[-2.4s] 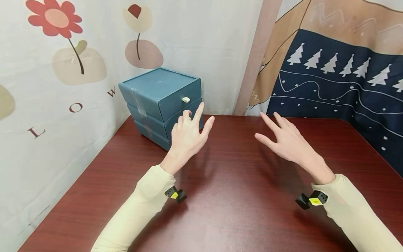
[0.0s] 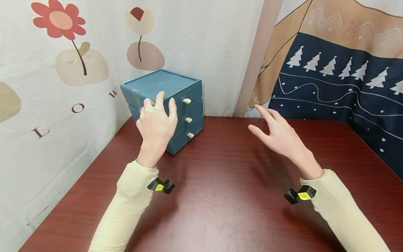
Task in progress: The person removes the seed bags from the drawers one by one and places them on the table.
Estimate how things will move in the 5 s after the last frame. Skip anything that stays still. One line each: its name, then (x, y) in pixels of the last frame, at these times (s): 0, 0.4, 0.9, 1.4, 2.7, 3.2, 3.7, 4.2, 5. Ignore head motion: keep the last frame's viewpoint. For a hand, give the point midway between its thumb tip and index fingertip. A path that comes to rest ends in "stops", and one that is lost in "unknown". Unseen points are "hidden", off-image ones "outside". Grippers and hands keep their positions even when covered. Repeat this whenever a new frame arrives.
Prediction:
blue three-drawer cabinet: (167, 109) (167, 109) (167, 109) (168, 110) (173, 112) (175, 113) (180, 114) (187, 114) (196, 114)
left hand: (161, 96) (160, 99) (159, 101) (156, 102) (154, 105) (156, 106) (159, 107) (165, 107) (171, 107)
right hand: (248, 116) (245, 112) (242, 109) (239, 107) (230, 95) (226, 94) (221, 94) (215, 95) (220, 96)

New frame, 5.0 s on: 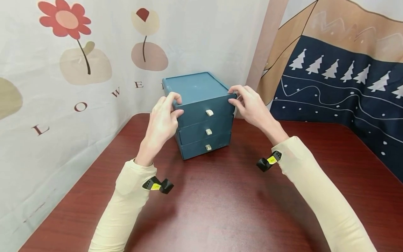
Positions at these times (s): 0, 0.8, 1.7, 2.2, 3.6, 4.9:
blue three-drawer cabinet: (200, 114) (207, 114) (216, 114) (222, 114) (238, 113) (247, 110)
left hand: (175, 106) (177, 105) (183, 102) (189, 102) (203, 102) (214, 98)
right hand: (224, 97) (229, 100) (237, 104) (245, 104) (262, 103) (272, 97)

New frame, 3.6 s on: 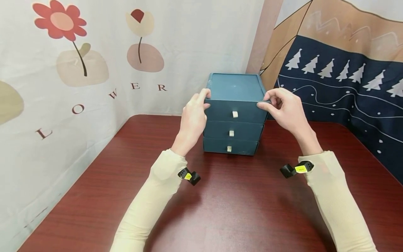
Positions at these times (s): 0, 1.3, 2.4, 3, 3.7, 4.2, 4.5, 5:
blue three-drawer cabinet: (234, 113) (243, 110) stops
left hand: (199, 102) (210, 98) (214, 96) (211, 94) (220, 104) (229, 109) (234, 112) (239, 113)
right hand: (258, 103) (267, 97) (266, 96) (268, 92) stops

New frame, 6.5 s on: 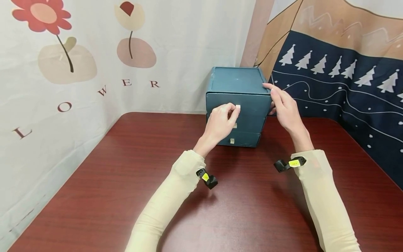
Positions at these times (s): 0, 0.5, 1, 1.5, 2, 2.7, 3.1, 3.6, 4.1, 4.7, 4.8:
blue drawer with white pull tab: (238, 105) (239, 107) (239, 108) (239, 109) (239, 110) (239, 111) (240, 112) stops
left hand: (234, 112) (233, 114) (233, 116) (233, 118) (233, 121) (234, 123) (234, 124) (234, 127) (235, 128) (235, 131) (235, 132)

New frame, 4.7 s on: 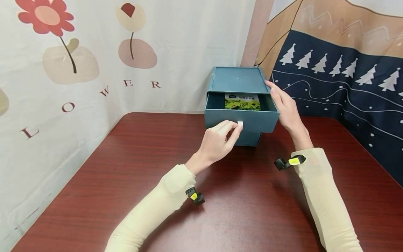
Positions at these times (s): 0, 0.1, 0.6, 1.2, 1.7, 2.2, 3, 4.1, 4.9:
blue drawer with white pull tab: (241, 114) (240, 114) (241, 115) (242, 117) (242, 118) (243, 119) (243, 120) stops

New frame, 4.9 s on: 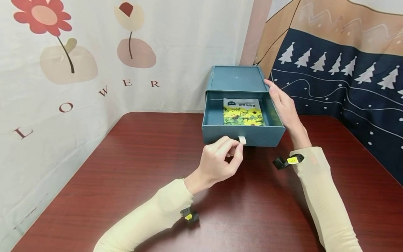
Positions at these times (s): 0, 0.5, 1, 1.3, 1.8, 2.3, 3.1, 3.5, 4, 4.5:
left hand: (234, 149) (233, 144) (232, 134) (231, 126) (222, 110) (217, 99) (218, 92) (221, 91) (223, 93) (226, 97)

